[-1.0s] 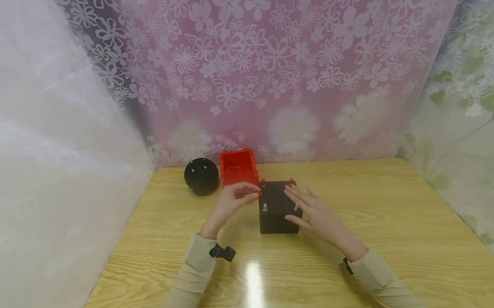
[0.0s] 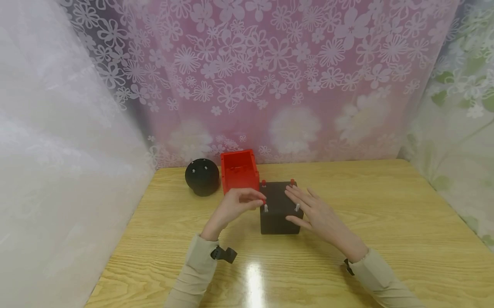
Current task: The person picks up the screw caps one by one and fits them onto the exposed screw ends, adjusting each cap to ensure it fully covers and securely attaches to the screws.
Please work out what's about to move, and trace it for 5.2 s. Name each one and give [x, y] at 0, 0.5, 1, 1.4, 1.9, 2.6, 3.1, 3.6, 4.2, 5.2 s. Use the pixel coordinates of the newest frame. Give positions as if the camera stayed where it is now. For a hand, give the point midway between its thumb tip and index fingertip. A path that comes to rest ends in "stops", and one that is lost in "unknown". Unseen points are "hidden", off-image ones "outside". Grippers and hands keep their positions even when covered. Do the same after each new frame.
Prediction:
left hand: [269, 201] [271, 201] [274, 202] [272, 201] [272, 203] [264, 190] [249, 177] [246, 157] [249, 156] [246, 170]

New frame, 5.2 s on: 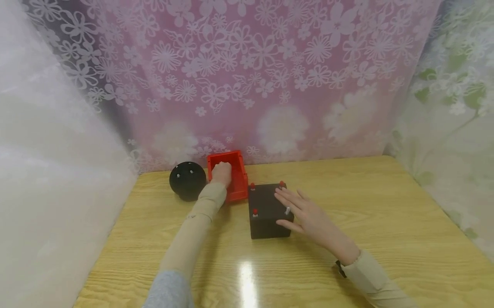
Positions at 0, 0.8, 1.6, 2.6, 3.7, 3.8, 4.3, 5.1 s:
small red screw cap: hidden hidden [236, 172] [242, 176] [271, 185] [274, 187] [285, 197] hidden
left hand: [234, 171] [235, 173] [242, 173] [247, 176] [279, 184] [281, 186] [292, 193] [297, 203]

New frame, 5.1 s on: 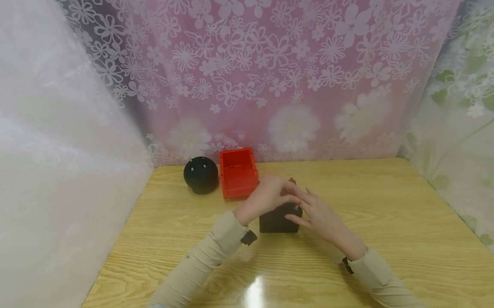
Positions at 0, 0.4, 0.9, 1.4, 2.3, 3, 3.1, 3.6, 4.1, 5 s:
black square block with screws: [279, 210] [279, 210] [279, 210] [279, 210] [279, 210] [278, 206] [278, 206] [280, 202] [281, 197] [282, 188]
small red screw cap: [265, 205] [265, 205] [265, 205] [265, 205] [265, 205] [265, 205] [265, 205] [266, 200] [268, 195] [269, 185]
small red screw cap: hidden hidden [297, 204] [297, 204] [297, 204] [297, 204] [297, 204] [298, 200] [300, 194] [300, 184]
left hand: [306, 200] [306, 204] [297, 184] [274, 185] [272, 204] [272, 203] [272, 203] [274, 199] [276, 193] unknown
right hand: [291, 203] [291, 205] [291, 203] [290, 203] [292, 204] [299, 203] [298, 203] [299, 199] [301, 194] [300, 185]

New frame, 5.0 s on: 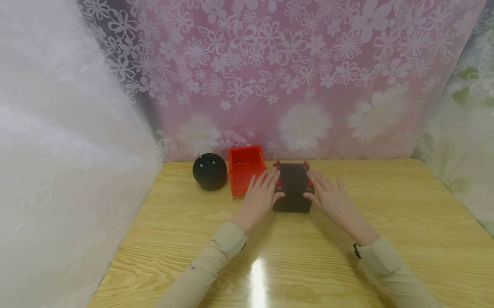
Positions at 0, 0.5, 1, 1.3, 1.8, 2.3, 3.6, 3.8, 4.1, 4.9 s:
black square block with screws: [293, 187] [293, 183] [292, 179] [292, 177] [293, 172] [293, 169] stops
small red screw cap: [279, 184] [280, 179] [279, 175] [279, 172] [280, 166] [282, 163] stops
small red screw cap: [310, 184] [310, 179] [309, 175] [308, 172] [308, 167] [308, 163] stops
right hand: [311, 184] [310, 179] [309, 174] [309, 172] [310, 167] [311, 164] [317, 167] [307, 172] [291, 173] [240, 163]

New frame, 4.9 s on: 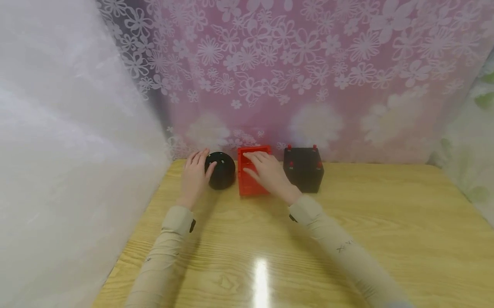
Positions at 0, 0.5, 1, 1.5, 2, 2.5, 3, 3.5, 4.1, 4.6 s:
black round block with screws: [220, 170] [219, 170] [219, 170] [218, 171] [217, 174] [216, 180] [217, 186] [218, 190] [219, 194] [222, 200]
left hand: [219, 156] [216, 160] [216, 161] [216, 163] [215, 166] [214, 172] [214, 178] [215, 183] [217, 188] [219, 193]
right hand: [250, 163] [234, 163] [229, 161] [229, 163] [228, 166] [227, 171] [228, 177] [230, 182] [232, 186] [234, 191]

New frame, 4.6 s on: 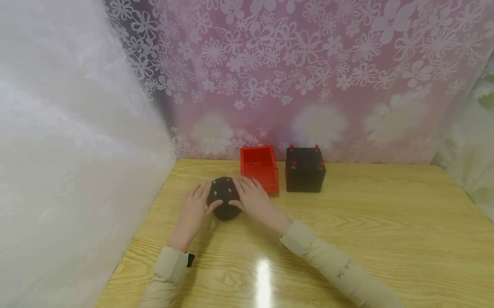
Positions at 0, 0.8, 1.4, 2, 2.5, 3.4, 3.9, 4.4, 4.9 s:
black round block with screws: [225, 198] [231, 204] [237, 207] [247, 208] [254, 207] [269, 207] [278, 206] [287, 205] [294, 204]
left hand: [222, 192] [228, 197] [235, 200] [244, 201] [253, 200] [268, 198] [277, 197] [285, 197] [293, 195]
right hand: [237, 190] [243, 197] [251, 200] [260, 202] [268, 201] [284, 201] [293, 200] [301, 199] [309, 199]

